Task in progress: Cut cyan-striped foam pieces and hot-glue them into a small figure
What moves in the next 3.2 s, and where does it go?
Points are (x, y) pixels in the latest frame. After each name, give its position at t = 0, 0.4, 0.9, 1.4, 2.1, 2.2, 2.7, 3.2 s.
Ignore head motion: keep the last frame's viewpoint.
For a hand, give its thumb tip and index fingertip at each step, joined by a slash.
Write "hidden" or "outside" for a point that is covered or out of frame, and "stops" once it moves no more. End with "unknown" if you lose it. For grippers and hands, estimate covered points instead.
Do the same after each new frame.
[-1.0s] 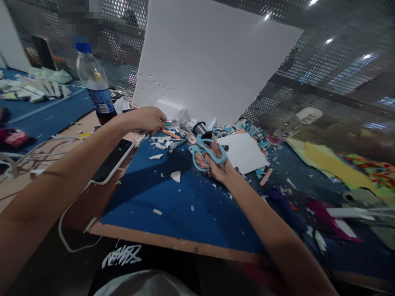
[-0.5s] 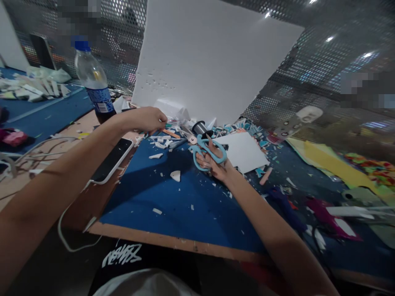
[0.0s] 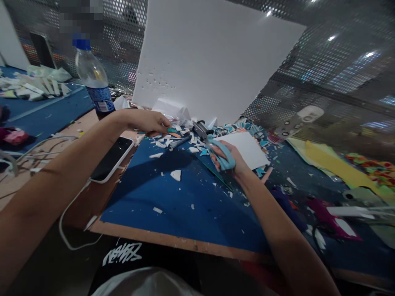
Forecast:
light blue scissors: (216, 150) (214, 157) (222, 156) stops
left hand: (167, 134)/(162, 139) (164, 150)/(157, 151) (160, 149)/(156, 149) unknown
right hand: (210, 147)/(211, 148) (216, 161)/(216, 146) (219, 159)/(218, 147) (199, 187)/(198, 183) (199, 185)/(204, 192) (203, 185)/(208, 193) (237, 196)/(239, 200) (275, 206)/(292, 201)

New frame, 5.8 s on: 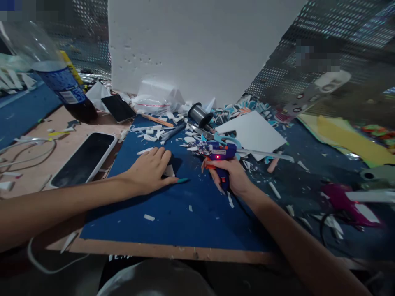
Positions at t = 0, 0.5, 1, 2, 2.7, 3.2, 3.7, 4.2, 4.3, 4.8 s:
blue hot glue gun: (219, 153) (218, 160) (218, 164) (217, 165) (217, 165) (217, 165) stops
white triangular foam piece: (169, 171) (172, 157) stops
left hand: (178, 177)/(167, 164) (170, 162)/(168, 147) (177, 162)/(172, 152) (178, 164)/(171, 154) stops
right hand: (210, 161)/(212, 172) (201, 170)/(208, 180) (200, 172)/(213, 193) (202, 174)/(224, 194) (205, 176)/(225, 192) (204, 176)/(225, 192) (199, 172)/(226, 197) (201, 176)/(225, 200) (201, 176)/(224, 199) (202, 176)/(228, 198)

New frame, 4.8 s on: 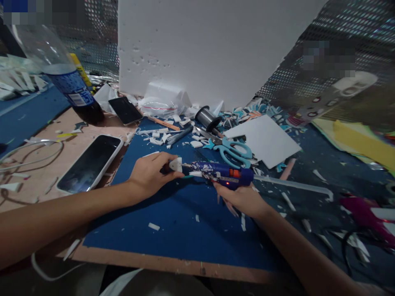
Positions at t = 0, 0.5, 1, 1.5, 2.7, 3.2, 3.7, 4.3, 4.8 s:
blue hot glue gun: (227, 175) (228, 176) (212, 177) (202, 184) stops
white triangular foam piece: (176, 165) (176, 166) (169, 154) (168, 156) (169, 174) (157, 183) (153, 179) (150, 183) (150, 183)
left hand: (185, 169)/(175, 159) (185, 172)/(176, 161) (173, 156)/(168, 151) (172, 160)/(168, 154) (174, 179)/(168, 171) (163, 187)/(154, 177) (161, 185)/(153, 171) (152, 163)/(144, 163) (160, 148)/(156, 150)
right hand: (209, 184)/(238, 210) (213, 186)/(233, 203) (208, 192)/(221, 180) (197, 212)/(205, 182) (235, 170)/(243, 176) (163, 149)/(169, 148) (160, 144)/(157, 145) (161, 137)/(160, 139) (155, 135)/(156, 135)

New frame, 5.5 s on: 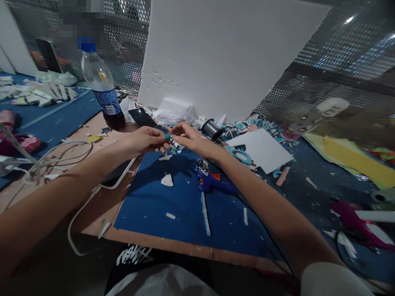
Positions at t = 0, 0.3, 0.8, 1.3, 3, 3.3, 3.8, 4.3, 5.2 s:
blue hot glue gun: (210, 182) (210, 182) (210, 182) (210, 182) (210, 182) (210, 182) (214, 178) (230, 184) (244, 181)
white triangular foam piece: (167, 180) (167, 180) (167, 180) (167, 180) (167, 180) (167, 180) (170, 179) (182, 180) (185, 181)
left hand: (171, 139)/(168, 145) (163, 122)/(159, 130) (150, 121)/(154, 125) (150, 123)/(157, 117) (192, 191)/(206, 159) (180, 183)/(174, 147) (174, 183)/(176, 166) (186, 187)/(189, 172) (188, 187)/(190, 173)
right hand: (172, 140)/(172, 133) (156, 142)/(166, 151) unknown

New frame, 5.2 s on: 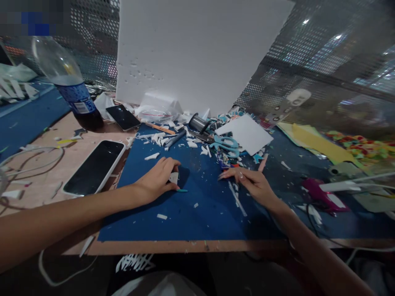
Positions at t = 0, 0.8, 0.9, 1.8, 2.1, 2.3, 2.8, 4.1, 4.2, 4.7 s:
white triangular foam piece: (174, 178) (172, 178) (172, 177) (169, 164) (165, 161) (165, 163) (165, 161) (175, 176) (176, 177) hidden
left hand: (178, 183)/(179, 169) (177, 185)/(175, 161) (178, 177)/(177, 162) (168, 167)/(162, 153) (164, 164)/(156, 153) (164, 166)/(158, 154) (165, 162)/(158, 153) (174, 164)/(173, 169) (176, 167)/(174, 172) (176, 167)/(175, 174)
right hand: (236, 174)/(225, 180) (191, 160)/(194, 177) (190, 162)/(191, 178) (195, 160)/(198, 175) (193, 163)/(197, 180) (194, 162)/(198, 178) (191, 166)/(196, 183) (189, 164)/(188, 179) (188, 164)/(188, 179) unknown

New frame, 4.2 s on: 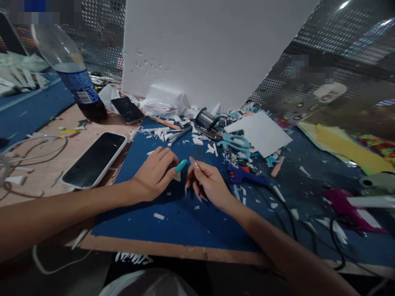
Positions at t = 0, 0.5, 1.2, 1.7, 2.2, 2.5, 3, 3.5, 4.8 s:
left hand: (177, 164)/(175, 170) (177, 164)/(176, 172) (178, 168)/(177, 176) (175, 166)/(174, 175) (174, 190)/(169, 162) (179, 197)/(168, 165) (181, 198)/(174, 166) (183, 197)/(176, 170) (177, 192)/(177, 169)

